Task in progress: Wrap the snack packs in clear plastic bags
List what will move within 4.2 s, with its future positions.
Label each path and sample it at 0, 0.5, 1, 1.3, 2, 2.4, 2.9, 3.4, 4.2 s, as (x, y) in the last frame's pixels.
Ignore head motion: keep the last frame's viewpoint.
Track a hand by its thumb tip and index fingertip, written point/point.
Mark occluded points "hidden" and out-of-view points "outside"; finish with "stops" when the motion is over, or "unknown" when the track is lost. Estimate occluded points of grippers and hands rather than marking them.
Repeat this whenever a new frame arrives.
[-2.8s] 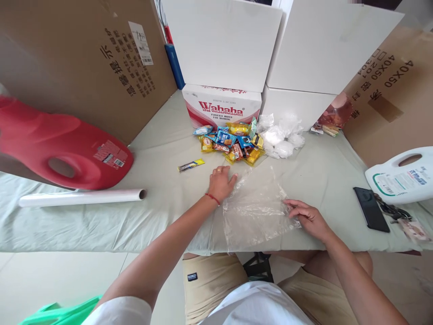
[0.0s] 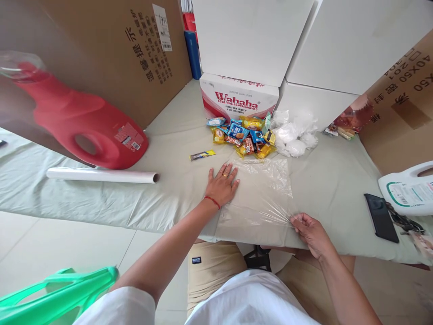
clear plastic sheet: (257, 197) (254, 195) (256, 192) (262, 193) stops
right hand: (290, 217)/(295, 224) (267, 191)/(265, 180) (267, 189)/(265, 185) (236, 213)/(235, 212) (237, 207)/(238, 201) (237, 207)/(235, 209) (241, 196)/(243, 196) (237, 210)/(237, 212) (243, 204)/(242, 206)

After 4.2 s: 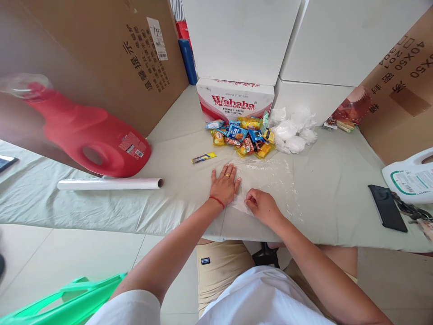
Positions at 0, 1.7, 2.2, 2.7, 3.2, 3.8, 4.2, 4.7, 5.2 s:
clear plastic sheet: (265, 188) (258, 196) (259, 197) (260, 197) (258, 197) stops
blue snack pack: (256, 136) (256, 136) (256, 136) (256, 136) (256, 136) (270, 146) (252, 185) stops
left hand: (239, 178)/(237, 166) (230, 171)/(226, 162) (235, 171)/(229, 170) (244, 170)/(242, 163) (246, 172)/(243, 162) (243, 171)/(243, 163) (239, 169)/(243, 164) (235, 173)/(243, 164) (235, 174)/(242, 164)
right hand: (247, 203)/(246, 205) (219, 215)/(218, 202) (220, 217)/(216, 202) (225, 226)/(222, 208) (260, 159)/(255, 156) (271, 143)/(274, 141) (257, 181)/(259, 179) (250, 192)/(247, 179) (251, 148)/(260, 145)

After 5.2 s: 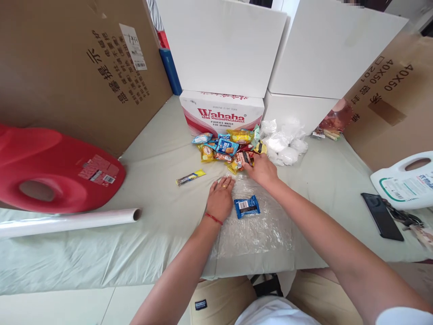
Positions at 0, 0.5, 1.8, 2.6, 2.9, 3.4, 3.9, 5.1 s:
clear plastic sheet: (253, 217) (255, 218) (249, 218) (251, 214) (247, 215) (245, 200) (247, 195) (243, 206)
orange-brown snack pack: (244, 159) (249, 178) (247, 205) (246, 203) (246, 203) (246, 203) (246, 203) (243, 207)
left hand: (228, 193)/(235, 180) (230, 192)/(236, 181) (227, 190)/(234, 179) (219, 227)/(226, 216) (216, 264)/(221, 237) (210, 214)/(212, 218) (175, 189)/(178, 181) (233, 206)/(241, 208)
right hand: (245, 164)/(253, 160) (248, 185)/(244, 171) (247, 214)/(243, 196) (282, 257)/(277, 243) (286, 246)/(280, 248) (283, 209)/(282, 212) (279, 183)/(277, 182) (249, 211)/(234, 200)

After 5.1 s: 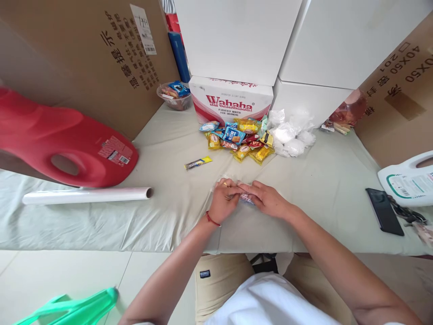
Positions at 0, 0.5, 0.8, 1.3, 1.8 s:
clear plastic sheet: (246, 192) (236, 190) (235, 191) (238, 192) (255, 196)
left hand: (237, 191)/(244, 193) (222, 179)/(224, 176) (213, 172)/(214, 173) (228, 186)/(222, 188) (241, 189)/(244, 186)
right hand: (251, 197)/(238, 186) (251, 197)/(237, 196) (251, 199)/(236, 198) (248, 208)/(238, 202) (262, 191)/(255, 187)

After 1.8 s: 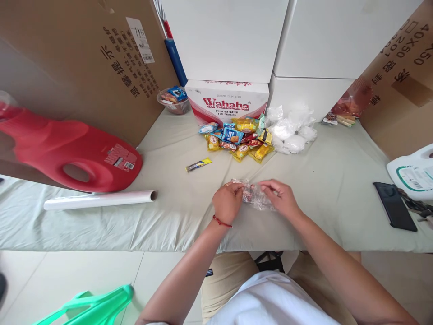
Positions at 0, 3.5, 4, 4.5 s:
clear plastic sheet: (254, 195) hidden (345, 117) (345, 117)
clear plastic bowl: (175, 101) (171, 93) (171, 116) (225, 104)
left hand: (240, 188)/(243, 185) (178, 115)/(173, 103) (171, 133)/(170, 131) (195, 123)/(188, 126)

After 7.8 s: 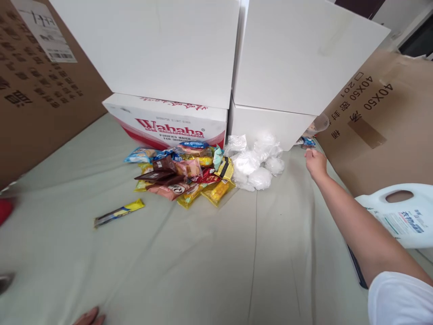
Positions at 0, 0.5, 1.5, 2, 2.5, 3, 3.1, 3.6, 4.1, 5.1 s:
clear plastic sheet: (237, 143) (234, 145) (228, 291) (208, 307) outside outside outside (216, 304) (211, 320) (206, 254)
right hand: (309, 149)/(305, 157) (233, 147)/(234, 145) (242, 302)/(244, 293) (252, 267)/(253, 261) (221, 291)/(217, 277) (231, 293)/(237, 284) (245, 292)/(249, 281) (282, 257)/(280, 258) (242, 291)/(240, 291) (244, 213)/(249, 212)

